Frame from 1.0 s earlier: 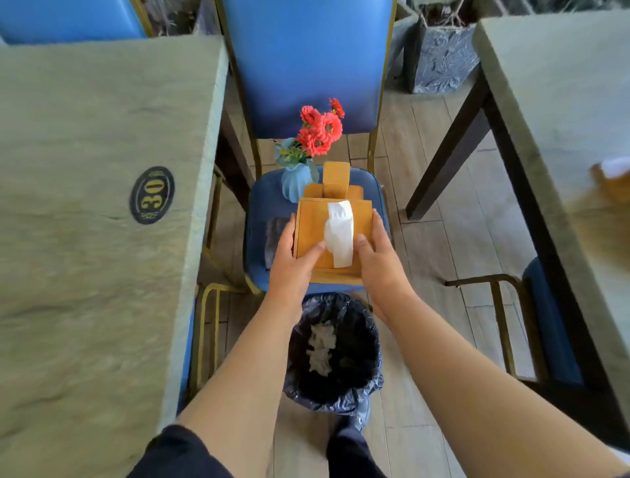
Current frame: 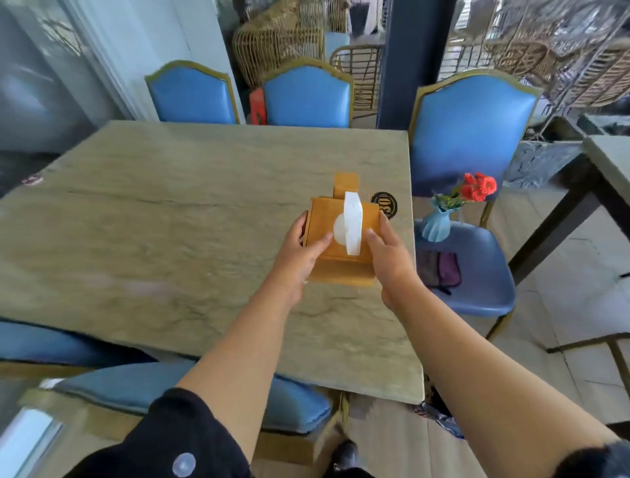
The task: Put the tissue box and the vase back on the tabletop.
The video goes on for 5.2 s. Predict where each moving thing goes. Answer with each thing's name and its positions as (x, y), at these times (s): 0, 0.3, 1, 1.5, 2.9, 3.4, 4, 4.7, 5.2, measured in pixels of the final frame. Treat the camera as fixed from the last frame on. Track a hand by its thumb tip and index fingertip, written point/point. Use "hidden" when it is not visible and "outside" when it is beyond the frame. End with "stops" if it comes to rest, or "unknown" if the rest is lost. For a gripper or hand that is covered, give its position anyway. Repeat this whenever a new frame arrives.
wooden tissue box with toothpick holder: (344, 235) (285, 207) (196, 188) (187, 175) (176, 175) (165, 172) stops
left hand: (337, 232)/(315, 212) (274, 203)/(261, 186) (178, 180)/(179, 176) (169, 166)/(174, 163) (141, 167)/(151, 171) (135, 167)/(139, 165) (146, 184)/(147, 179) (323, 237)/(330, 229) (427, 215)/(436, 206)
right hand: (370, 229)/(379, 208) (302, 199)/(315, 186) (204, 179)/(217, 168) (191, 166)/(207, 161) (170, 180)/(189, 180) (163, 177)/(176, 177) (181, 191)/(183, 186) (374, 269)/(372, 258) (459, 243)/(470, 231)

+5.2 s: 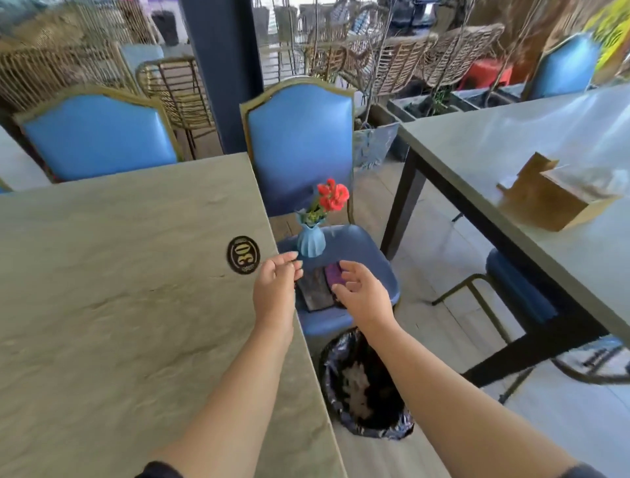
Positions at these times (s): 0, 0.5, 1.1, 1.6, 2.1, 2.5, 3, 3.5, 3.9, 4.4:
blue vase with red flowers: (312, 229) (312, 229) (312, 232) (319, 208) (274, 228) (130, 285) outside outside outside outside
left hand: (289, 266)/(295, 255) (320, 242)/(318, 234) (311, 250)/(303, 241) (312, 237)/(307, 222) (260, 282)/(265, 261) (92, 372)/(100, 340) outside outside outside outside
right hand: (334, 283)/(340, 263) (338, 251)/(347, 232) (317, 251)/(318, 232) (324, 236)/(330, 213) (274, 281)/(294, 244) (136, 361)/(179, 291) outside/(47, 304) outside outside outside

